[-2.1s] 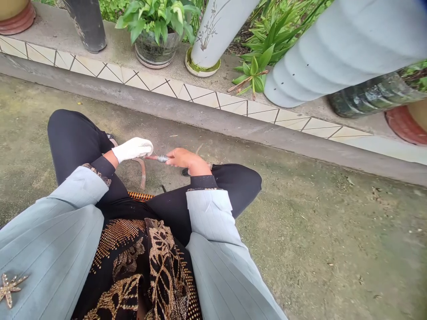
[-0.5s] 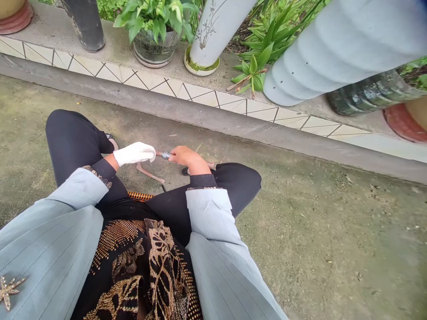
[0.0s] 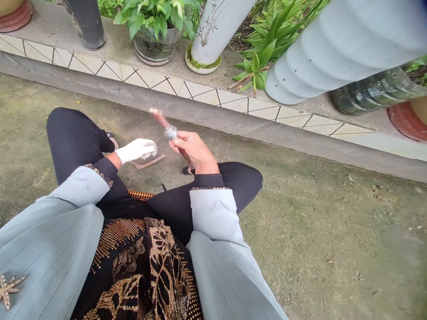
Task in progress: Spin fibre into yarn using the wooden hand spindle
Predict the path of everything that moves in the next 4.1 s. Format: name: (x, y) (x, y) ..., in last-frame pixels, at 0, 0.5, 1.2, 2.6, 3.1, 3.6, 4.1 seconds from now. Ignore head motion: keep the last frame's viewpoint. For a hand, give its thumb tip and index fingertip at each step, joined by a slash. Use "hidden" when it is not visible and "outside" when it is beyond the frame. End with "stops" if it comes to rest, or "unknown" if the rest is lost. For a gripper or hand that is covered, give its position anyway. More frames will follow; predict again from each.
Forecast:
straight wooden stick wound with grey yarn: (173, 136) (170, 165) (170, 160) (175, 139) (164, 170) (176, 143) (167, 162)
left hand: (155, 149)/(154, 155) (152, 153)/(149, 157) (153, 153)/(152, 158) (154, 154)/(152, 159) (156, 156)/(153, 160) (160, 157)/(157, 162) (156, 152)/(154, 156)
right hand: (170, 141)/(171, 144) (167, 169)/(171, 172) (170, 162)/(171, 164) (173, 144)/(173, 145) (166, 177)/(166, 177) (173, 146)/(174, 148) (167, 168)/(168, 169)

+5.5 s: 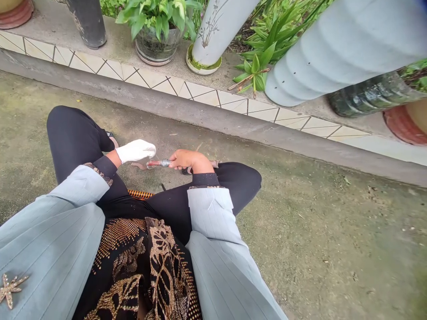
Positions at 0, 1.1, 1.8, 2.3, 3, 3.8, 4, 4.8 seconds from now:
straight wooden stick wound with grey yarn: (171, 164) (170, 166) (181, 136) (174, 140) (166, 169) (166, 168) (181, 133) (178, 134)
left hand: (153, 154)/(151, 158) (156, 156)/(152, 159) (154, 149)/(152, 154) (155, 146)/(153, 152) (155, 148)/(152, 153) (154, 152)/(152, 156) (154, 143)/(152, 150) (155, 145)/(153, 152)
right hand: (170, 167)/(172, 169) (169, 170)/(170, 172) (177, 139)/(177, 141) (171, 147)/(173, 149) (168, 174)/(169, 174) (167, 172)/(169, 173) (175, 137)/(178, 142) (174, 142)/(176, 144)

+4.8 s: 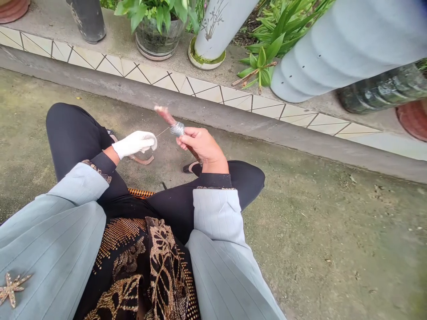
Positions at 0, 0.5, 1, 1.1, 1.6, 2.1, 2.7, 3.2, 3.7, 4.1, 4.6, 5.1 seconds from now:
straight wooden stick wound with grey yarn: (179, 132) (171, 161) (188, 127) (180, 131) (166, 166) (177, 140) (183, 128) (166, 165) (166, 163) (167, 162) (176, 142) (171, 146)
left hand: (155, 144)/(154, 150) (153, 152)/(152, 156) (157, 149)/(155, 155) (157, 151)/(155, 157) (155, 153)/(153, 157) (156, 153)/(153, 158) (156, 148)/(154, 154) (155, 151)/(153, 156) (158, 153)/(155, 158) (155, 146)/(154, 151) stops
right hand: (175, 140)/(177, 143) (169, 164)/(172, 167) (182, 127)/(183, 134) (176, 135)/(176, 138) (168, 172)/(169, 173) (174, 145)/(175, 148) (175, 131)/(176, 136) (167, 170)/(168, 170) unknown

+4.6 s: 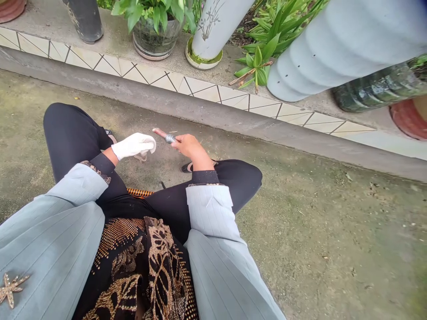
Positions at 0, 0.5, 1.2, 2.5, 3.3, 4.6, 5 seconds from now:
straight wooden stick wound with grey yarn: (174, 141) (170, 145) (169, 148) (175, 133) (171, 139) (187, 121) (168, 156)
curved wooden hand spindle: (140, 157) (142, 156) (143, 159) (143, 159) (132, 160) (142, 159) (134, 155)
left hand: (154, 147)/(152, 153) (155, 145)/(153, 150) (153, 142)/(153, 145) (153, 147)/(152, 151) (153, 146)/(151, 151) (156, 149)/(155, 153) (150, 139)/(149, 144)
right hand: (173, 146)/(174, 149) (168, 152)/(169, 153) (167, 157)/(165, 157) (171, 136)/(172, 140) (170, 144)/(171, 146) (180, 120)/(180, 128) (167, 158)/(169, 160)

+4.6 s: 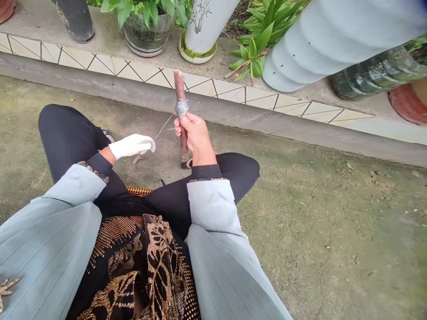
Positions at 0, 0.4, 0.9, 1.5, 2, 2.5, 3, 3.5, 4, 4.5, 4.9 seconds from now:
straight wooden stick wound with grey yarn: (182, 117) (166, 153) (177, 124) (181, 120) (166, 158) (178, 127) (175, 126) (164, 159) (176, 128) (172, 129) (170, 151)
left hand: (153, 147)/(153, 151) (146, 137)/(146, 142) (151, 144)/(150, 150) (153, 144)/(151, 151) (150, 141)/(148, 147) (152, 146)/(150, 153) (152, 142)/(150, 148) (150, 143)/(148, 148) (153, 151)/(151, 156) (152, 143)/(150, 149) (152, 151)/(150, 155)
right hand: (175, 117)/(176, 125) (165, 156)/(167, 158) (169, 126)/(172, 131) (175, 118)/(178, 127) (167, 161)/(169, 163) (173, 129)/(173, 133) (170, 132)/(172, 137) (165, 164)/(166, 163) (172, 131)/(173, 135) (168, 136)/(168, 139) (167, 154)/(170, 156)

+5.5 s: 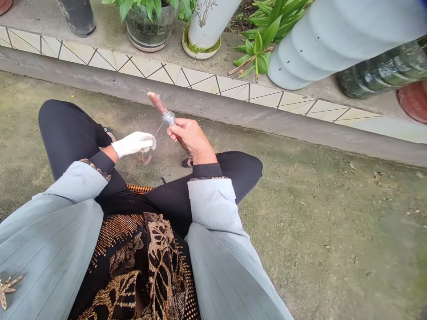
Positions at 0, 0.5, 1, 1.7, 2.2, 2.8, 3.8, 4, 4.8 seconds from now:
straight wooden stick wound with grey yarn: (172, 124) (165, 162) (176, 123) (164, 127) (144, 135) (131, 134) (144, 130) (146, 129) (176, 98)
curved wooden hand spindle: (143, 157) (143, 154) (147, 154) (151, 145) (152, 143) (152, 141) (156, 112) (149, 109) (186, 126)
left hand: (155, 144)/(154, 150) (155, 151)/(153, 154) (156, 146)/(157, 151) (154, 139)/(160, 132) unknown
right hand: (166, 127)/(170, 133) (167, 166)/(170, 167) (170, 126)/(171, 130) (159, 130)/(159, 132) (154, 134)/(150, 123) (142, 148)/(142, 136) (151, 115)/(148, 113) (145, 113)/(145, 113) (174, 134)/(174, 132)

